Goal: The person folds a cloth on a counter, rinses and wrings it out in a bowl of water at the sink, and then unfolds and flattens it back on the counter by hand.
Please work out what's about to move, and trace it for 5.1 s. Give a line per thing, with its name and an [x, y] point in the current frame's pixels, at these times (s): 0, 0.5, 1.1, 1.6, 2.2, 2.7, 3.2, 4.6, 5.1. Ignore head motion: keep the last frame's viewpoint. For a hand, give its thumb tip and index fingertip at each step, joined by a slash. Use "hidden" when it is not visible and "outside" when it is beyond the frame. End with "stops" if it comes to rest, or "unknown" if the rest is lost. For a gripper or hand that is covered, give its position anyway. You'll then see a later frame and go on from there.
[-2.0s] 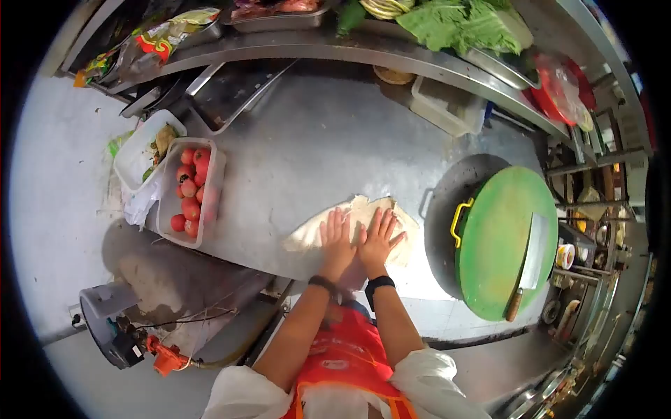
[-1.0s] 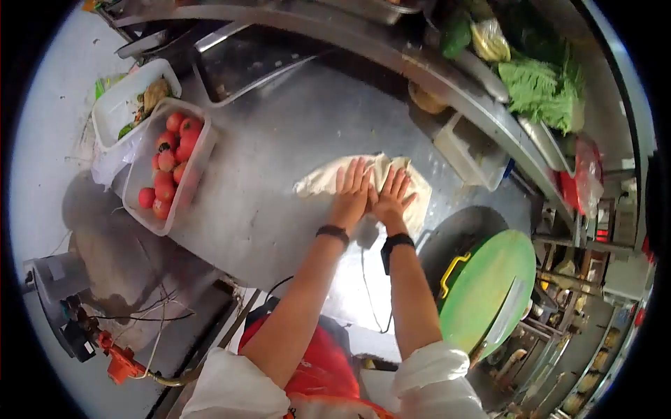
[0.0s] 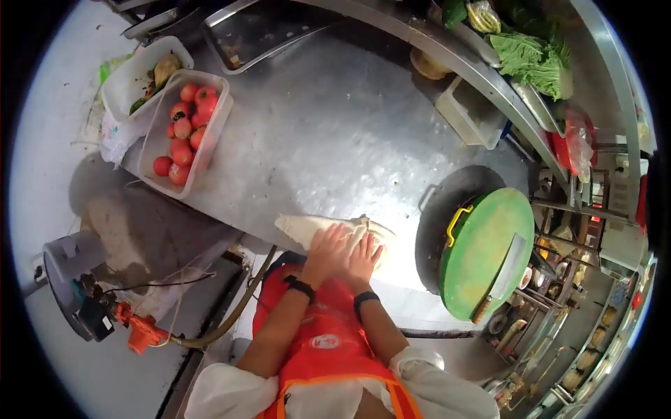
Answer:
cream cleaning cloth: [341, 234] [360, 198] [339, 240] [329, 223] [325, 178] [331, 135] [337, 104] [353, 243] [385, 207]
left hand: [346, 256]/[349, 234] [359, 221]/[363, 191] [333, 256]/[331, 237] [319, 217]/[322, 223] [327, 174]/[321, 175] [327, 120]/[329, 140] [337, 88]/[339, 102] [356, 249]/[356, 259] [396, 203]/[390, 218]
right hand: [345, 252]/[358, 238] [363, 211]/[374, 196] [346, 260]/[355, 244] [319, 224]/[319, 231] [327, 174]/[325, 183] [336, 133]/[337, 135] [342, 94]/[339, 100] [372, 255]/[362, 255] [404, 205]/[399, 207]

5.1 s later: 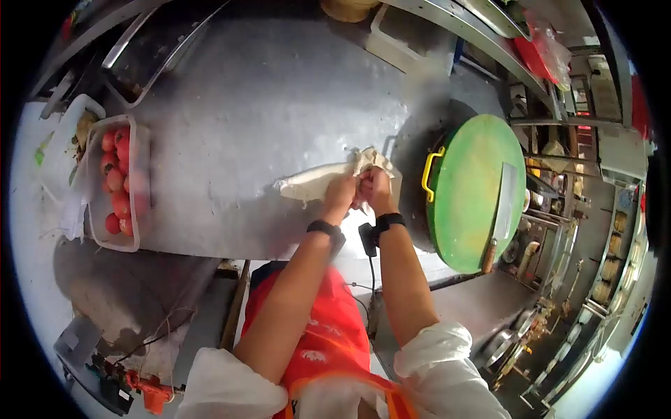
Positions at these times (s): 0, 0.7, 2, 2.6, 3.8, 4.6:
cream cleaning cloth: [344, 178] [345, 199] [347, 153] [350, 104] [343, 223] [320, 230]
left hand: [354, 171]/[353, 189] [350, 216]/[348, 230] [338, 152]/[343, 161] [347, 104]/[351, 116] [344, 251]/[342, 232] [292, 250]/[271, 235]
right hand: [365, 168]/[361, 173] [356, 210]/[355, 219] [352, 151]/[350, 157] [357, 105]/[351, 111] [354, 257]/[358, 236] [345, 264]/[340, 244]

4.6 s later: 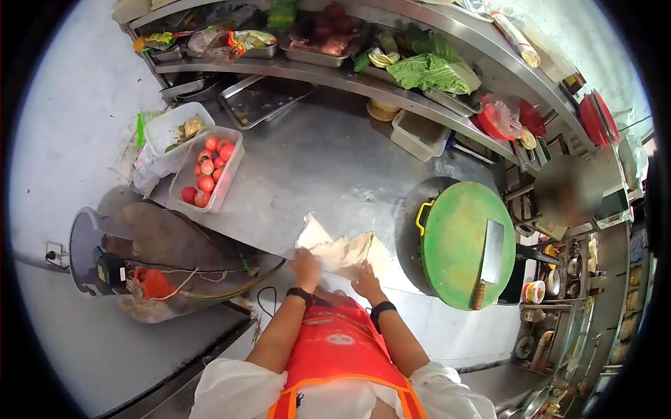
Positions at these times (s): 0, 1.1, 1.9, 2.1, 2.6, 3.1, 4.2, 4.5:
cream cleaning cloth: [340, 251] [344, 243] [345, 243] [344, 243] [351, 218] [352, 174] [351, 162] [353, 218]
left hand: [315, 262]/[304, 247] [316, 255]/[314, 248] [343, 269]/[346, 265] [350, 261]/[351, 251] [346, 218]/[336, 206] [345, 169]/[332, 157] [351, 163]/[341, 149] [353, 223]/[344, 205]
right hand: [353, 282]/[352, 265] [359, 276]/[363, 252] [362, 268]/[364, 257] [362, 269]/[364, 266] [360, 222]/[374, 209] [359, 176]/[372, 168] [361, 171]/[373, 160] [360, 236]/[372, 221]

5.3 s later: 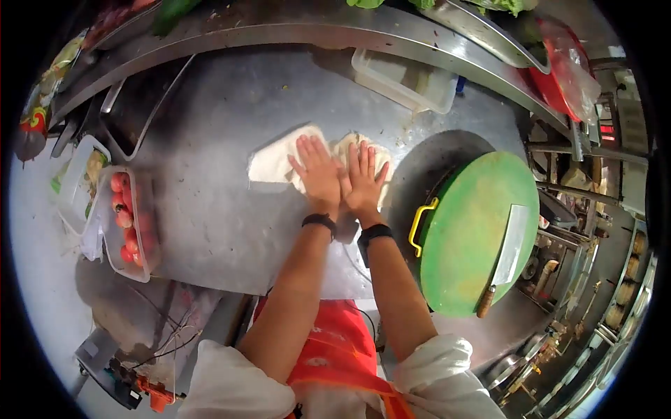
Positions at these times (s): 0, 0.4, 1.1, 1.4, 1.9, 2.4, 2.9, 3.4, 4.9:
cream cleaning cloth: [325, 162] [332, 138] [295, 261] [297, 244] [302, 160] [302, 149] [263, 252] [244, 263] [213, 207]
left hand: [330, 160]/[311, 139] [342, 142]/[331, 117] [303, 290]/[300, 268] [306, 263]/[303, 238] [315, 174]/[297, 142] [312, 156]/[298, 128] [279, 272]/[260, 250] [240, 268]/[214, 257] [206, 207]/[183, 206]
right hand: [343, 169]/[355, 146] [347, 148]/[355, 125] [305, 303]/[307, 278] [307, 274]/[314, 252] [317, 178]/[334, 154] [314, 160]/[334, 137] [285, 274]/[283, 252] [263, 271]/[270, 270] [224, 203]/[228, 202]

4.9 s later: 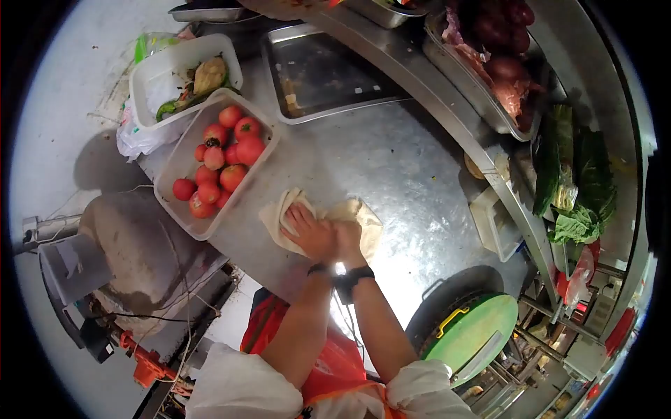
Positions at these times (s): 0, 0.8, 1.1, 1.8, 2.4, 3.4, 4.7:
cream cleaning cloth: [323, 223] [334, 185] [343, 168] [334, 222] [321, 289] [319, 239] [353, 247]
left hand: [321, 220]/[299, 204] [335, 173]/[317, 157] [341, 157]/[325, 142] [338, 235]/[331, 212] [319, 297]/[309, 277] [320, 240]/[299, 221] [353, 252]/[349, 230]
right hand: [331, 225]/[332, 225] [346, 183]/[347, 187] [349, 171]/[347, 169] [341, 242]/[342, 239] [334, 305]/[329, 310] [343, 223]/[340, 231] [398, 255]/[386, 263]

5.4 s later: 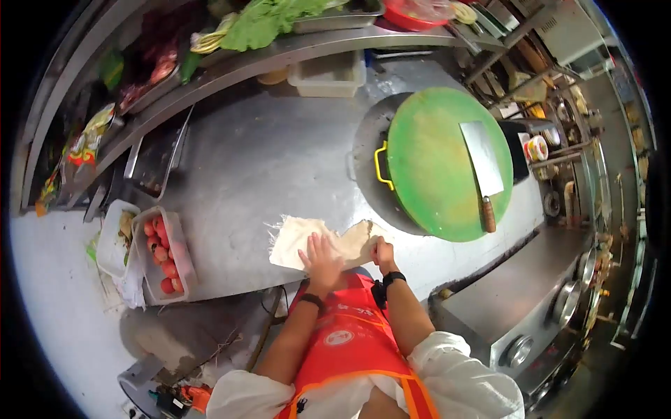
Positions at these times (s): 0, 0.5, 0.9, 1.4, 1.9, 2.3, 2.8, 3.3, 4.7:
cream cleaning cloth: [322, 242] [331, 236] [336, 221] [354, 227] [345, 240] [295, 256] [313, 244] [330, 258] [310, 232]
left hand: [341, 260]/[323, 237] [351, 261]/[329, 224] [355, 245]/[338, 204] [378, 256]/[372, 220] [341, 261]/[349, 239] [296, 278]/[283, 249] [315, 255]/[316, 241] [325, 259]/[340, 246] [310, 272]/[311, 262]
right hand: [380, 236]/[374, 251] [377, 232]/[372, 243] [370, 234]/[372, 237] [395, 228]/[390, 234] [364, 251]/[366, 261] [310, 261]/[318, 272] [351, 240]/[353, 241] [334, 238]/[329, 244] [337, 282]/[336, 273]

